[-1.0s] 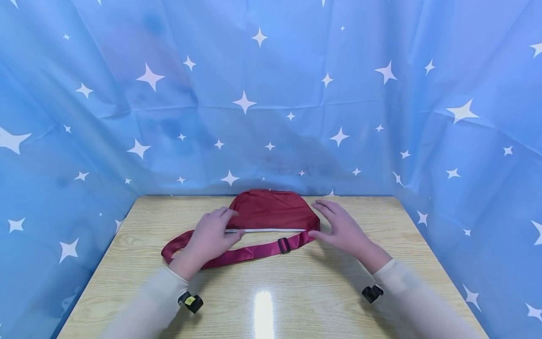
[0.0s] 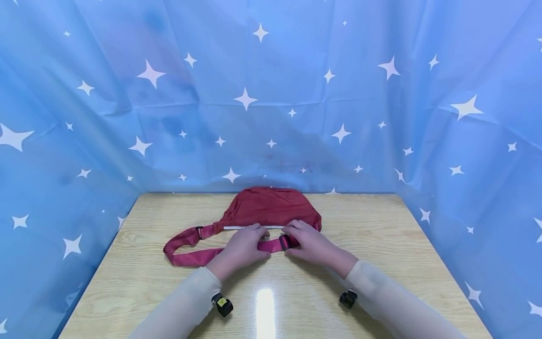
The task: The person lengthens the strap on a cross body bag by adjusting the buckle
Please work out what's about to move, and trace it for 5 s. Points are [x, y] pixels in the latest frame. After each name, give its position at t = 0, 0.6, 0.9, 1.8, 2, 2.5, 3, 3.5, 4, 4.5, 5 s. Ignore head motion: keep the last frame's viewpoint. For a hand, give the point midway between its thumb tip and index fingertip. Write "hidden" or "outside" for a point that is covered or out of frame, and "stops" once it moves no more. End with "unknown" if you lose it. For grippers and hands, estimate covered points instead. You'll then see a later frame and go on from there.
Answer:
left hand: [277, 247] [278, 248] [281, 246] [284, 236] [283, 234] [283, 232] [284, 232] [288, 232] [281, 234] [286, 233] [279, 233]
right hand: [290, 242] [289, 245] [290, 242] [296, 233] [296, 233] [295, 234] [294, 234] stops

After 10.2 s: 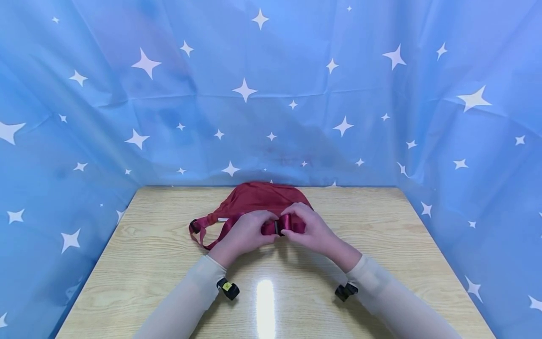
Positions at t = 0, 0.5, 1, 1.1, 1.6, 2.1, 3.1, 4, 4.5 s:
right hand: [288, 225] [285, 228] [284, 227] [285, 226] [286, 224] [284, 227] [290, 216] [307, 230] [310, 227]

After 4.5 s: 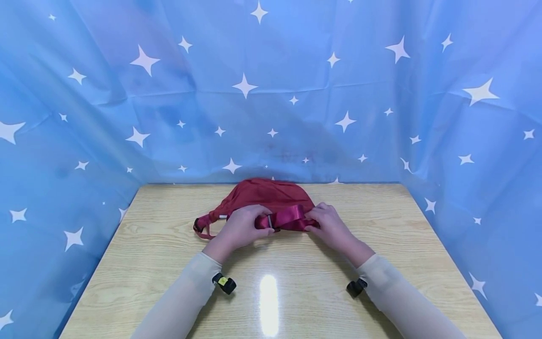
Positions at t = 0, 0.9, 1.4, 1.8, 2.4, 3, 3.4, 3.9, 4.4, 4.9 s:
right hand: [311, 224] [307, 223] [306, 223] [312, 221] [302, 225] [306, 222] [313, 222] [296, 220] [295, 221] [307, 220]

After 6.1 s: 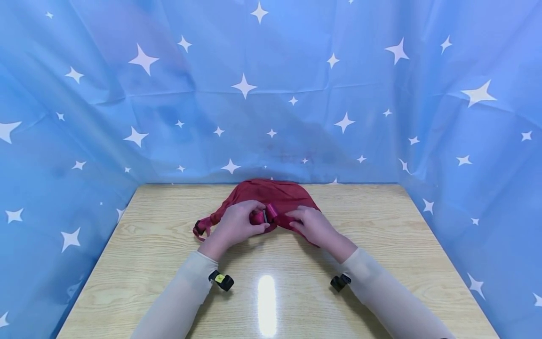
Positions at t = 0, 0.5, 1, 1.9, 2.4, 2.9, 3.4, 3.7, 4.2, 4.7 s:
right hand: [294, 220] [295, 220] [282, 217] [296, 217] [281, 215] [285, 216] [285, 214] [273, 216] [277, 220] [276, 223]

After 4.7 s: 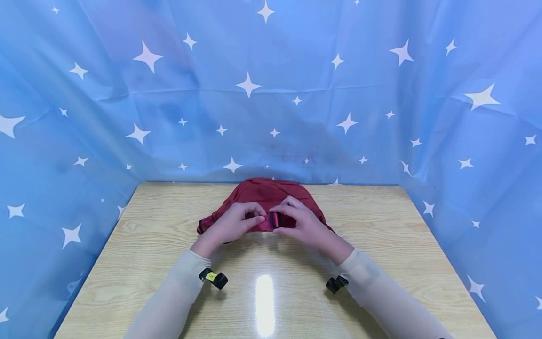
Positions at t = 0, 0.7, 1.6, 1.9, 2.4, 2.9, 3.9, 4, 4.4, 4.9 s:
left hand: [271, 220] [265, 223] [268, 221] [262, 222] [268, 221] [258, 221] [259, 219] [256, 221] [256, 222] [262, 221]

